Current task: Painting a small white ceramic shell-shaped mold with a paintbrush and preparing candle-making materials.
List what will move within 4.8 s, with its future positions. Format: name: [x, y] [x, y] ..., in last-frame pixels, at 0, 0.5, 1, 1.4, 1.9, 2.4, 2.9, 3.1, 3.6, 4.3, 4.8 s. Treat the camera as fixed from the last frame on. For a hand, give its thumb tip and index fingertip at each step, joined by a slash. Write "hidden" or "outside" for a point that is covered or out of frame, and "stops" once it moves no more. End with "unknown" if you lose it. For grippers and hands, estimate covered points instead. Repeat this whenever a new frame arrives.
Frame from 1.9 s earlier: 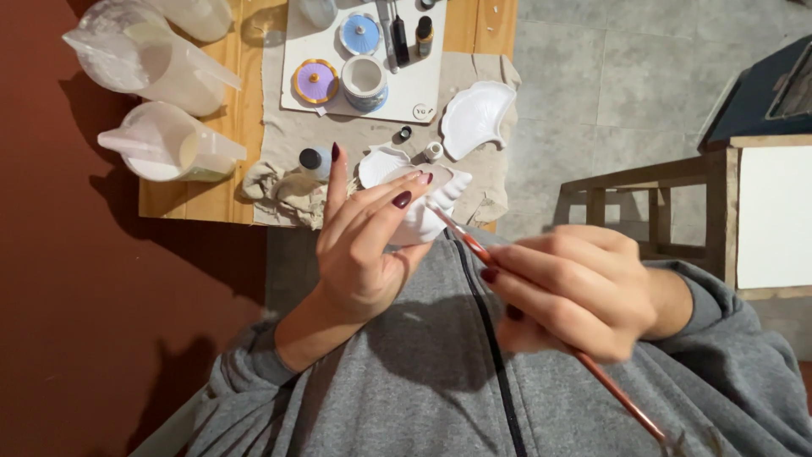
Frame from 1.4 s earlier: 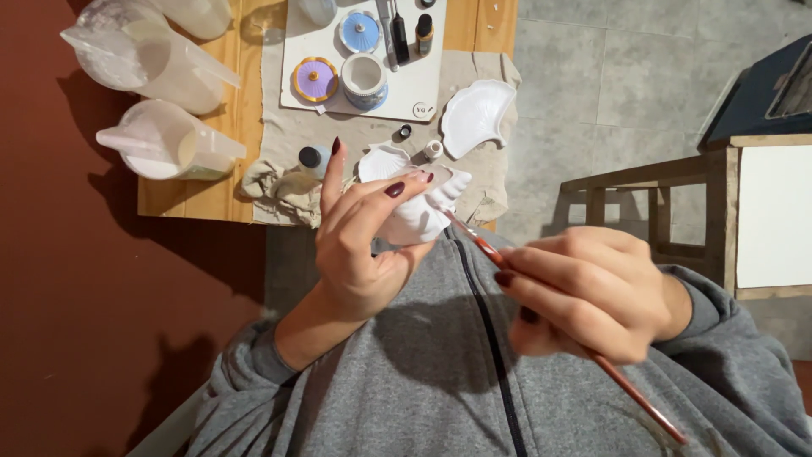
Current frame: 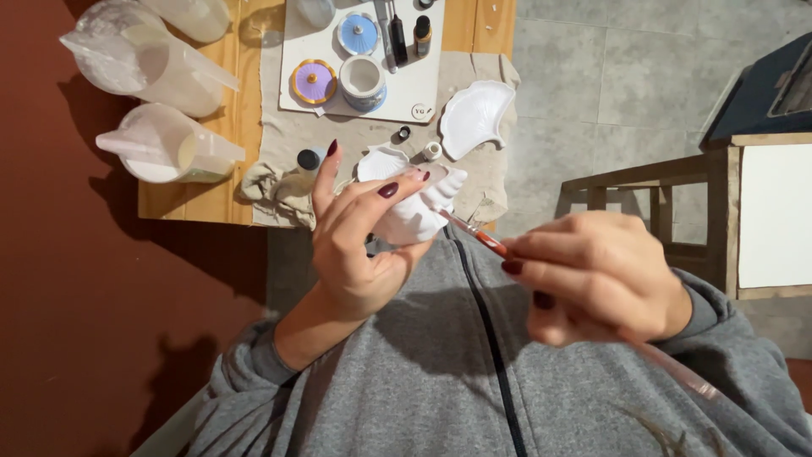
white conch-shaped ceramic mold: [420, 208] [418, 210] [416, 216] [419, 220] stops
thin red-brown paintbrush: [577, 302] [564, 308] [580, 296] [620, 293] [619, 315] [628, 295] [616, 277] [626, 277] [619, 240] [608, 167] [595, 200]
left hand: [442, 209]/[390, 188] [444, 210]/[385, 191] [435, 234]/[354, 179] [438, 244]/[357, 179] [439, 242]/[363, 189] [437, 243]/[355, 182] [435, 246]/[347, 180] [435, 243]/[349, 182] [435, 248]/[348, 180] [434, 249]/[345, 187] [428, 243]/[341, 179]
right hand: [529, 283]/[527, 253] [521, 283]/[524, 257] [540, 287]/[540, 263] [578, 318]/[562, 266] [572, 352]/[547, 277] [573, 290]/[557, 255] [587, 260]/[568, 251] [593, 261]/[572, 247] [616, 234]/[590, 233] [603, 172]/[570, 191] [592, 199]/[561, 207]

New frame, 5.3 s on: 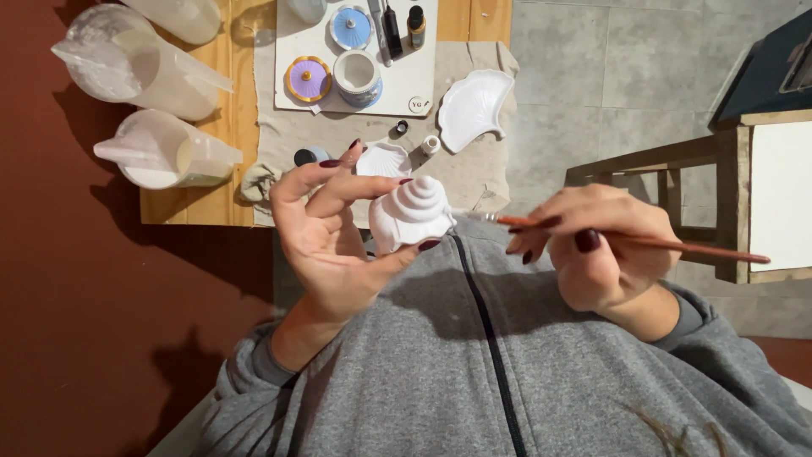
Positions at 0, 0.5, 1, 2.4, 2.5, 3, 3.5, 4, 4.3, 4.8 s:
white conch-shaped ceramic mold: [411, 217] [418, 232] [417, 227] [424, 251] [425, 251] [425, 254] [422, 252] [421, 242] [420, 235] [418, 227]
thin red-brown paintbrush: [609, 236] [631, 215] [635, 268] [555, 155] [558, 166] [588, 162] [628, 264] [635, 283] [640, 308] [636, 338]
left hand: [428, 236]/[333, 177] [410, 256]/[355, 161] [407, 258]/[347, 154] [396, 266]/[393, 155] [404, 266]/[394, 157] [405, 271]/[394, 157] [406, 269]/[392, 156] [411, 266]/[373, 155] [421, 262]/[357, 176] [430, 255]/[344, 178]
right hand: [589, 225]/[563, 216] [619, 211]/[590, 194] [603, 258]/[587, 244] [567, 147]/[547, 170] [569, 157]/[550, 179] [590, 155]/[565, 175] [604, 251]/[582, 233] [597, 305]/[575, 253] [595, 344]/[568, 261] [563, 356]/[554, 271]

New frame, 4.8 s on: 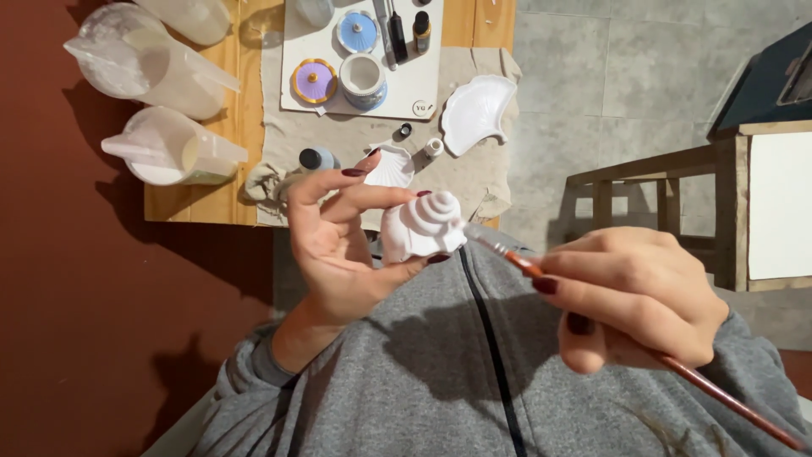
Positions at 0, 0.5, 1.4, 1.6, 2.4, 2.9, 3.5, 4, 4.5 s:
white conch-shaped ceramic mold: [422, 228] [420, 227] [421, 230] [419, 233] [409, 248] [425, 231] [423, 232] [421, 231] [419, 219]
thin red-brown paintbrush: [637, 339] [588, 331] [622, 281] [651, 247] [576, 185] [637, 296] [641, 288] [639, 283] [621, 333]
left hand: [434, 256]/[351, 179] [435, 251]/[352, 184] [426, 257]/[352, 184] [424, 263]/[349, 181] [403, 270]/[354, 175] [442, 256]/[357, 188] [433, 259]/[349, 183] [440, 255]/[353, 182] [436, 239]/[357, 190]
right hand: [565, 356]/[556, 272] [541, 343]/[531, 284] [579, 284]/[561, 241] [607, 239]/[581, 216] [575, 187]/[545, 205] [583, 295]/[564, 272] [602, 273]/[574, 262] [593, 271]/[575, 259] [562, 321]/[558, 292]

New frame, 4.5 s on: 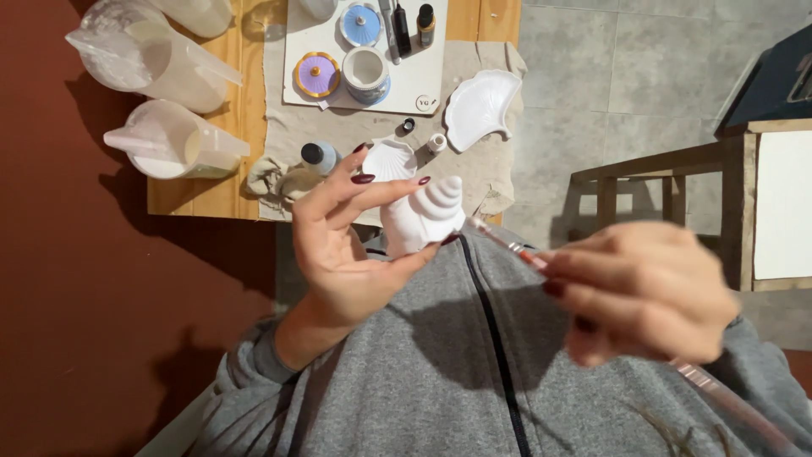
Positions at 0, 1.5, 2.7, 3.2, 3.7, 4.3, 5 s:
white conch-shaped ceramic mold: [422, 216] [420, 212] [415, 202] [414, 225] [418, 227] [424, 250] [416, 221]
thin red-brown paintbrush: [628, 333] [588, 318] [637, 273] [677, 215] [678, 269] [674, 165] [648, 251]
left hand: [440, 237]/[361, 186] [439, 217]/[382, 213] [431, 222]/[400, 236] [410, 288]/[409, 304] [407, 296]/[404, 307] [408, 288]/[402, 332] [409, 243]/[352, 171]
right hand: [567, 321]/[564, 291] [529, 271]/[535, 244] [605, 261]/[599, 231] [682, 207]/[627, 210] [672, 262]/[625, 256] [651, 170]/[608, 195] [632, 228]/[611, 228]

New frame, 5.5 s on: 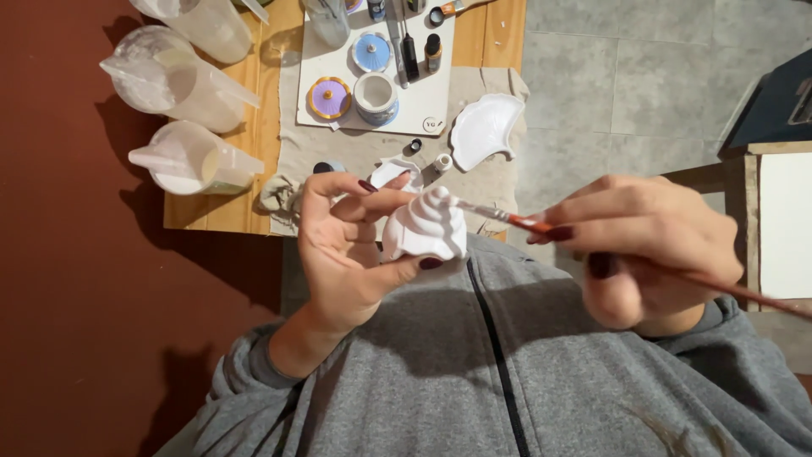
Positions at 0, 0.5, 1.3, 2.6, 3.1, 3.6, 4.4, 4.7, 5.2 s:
white conch-shaped ceramic mold: [425, 230] [427, 229] [427, 245] [430, 258] [399, 187] [476, 135] [486, 216] [467, 210] [467, 210]
thin red-brown paintbrush: [634, 258] [637, 289] [644, 289] [652, 266] [734, 205] [754, 216] [712, 208] [697, 193] [676, 177]
left hand: [428, 257]/[368, 197] [438, 257]/[368, 199] [418, 266]/[375, 190] [425, 281]/[379, 205] [405, 210]/[338, 169] [473, 141]/[448, 101] [496, 217]/[472, 194] [488, 229]/[461, 188] [403, 232]/[399, 230]
right hand: [600, 243]/[585, 230] [586, 318]/[572, 247] [603, 293]/[583, 256] [631, 260]/[623, 244] [750, 223]/[729, 196] [766, 213]/[749, 205] [695, 197]/[678, 201] [681, 182]/[665, 185] [663, 170]/[650, 168]

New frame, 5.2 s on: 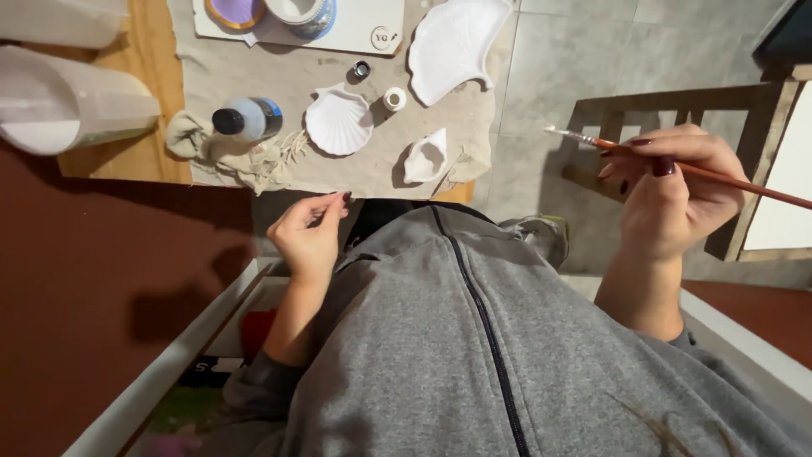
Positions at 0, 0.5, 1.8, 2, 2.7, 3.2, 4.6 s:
thin red-brown paintbrush: [683, 166] [559, 109] outside outside outside outside outside
left hand: [337, 193]/[333, 191] [233, 184]/[257, 192] [188, 159]/[215, 167] [195, 161]/[221, 170] [186, 174]/[212, 179] [175, 189]/[202, 192] [165, 193]/[191, 196]
right hand: [667, 155]/[651, 146] [581, 112]/[559, 101] outside outside outside outside outside

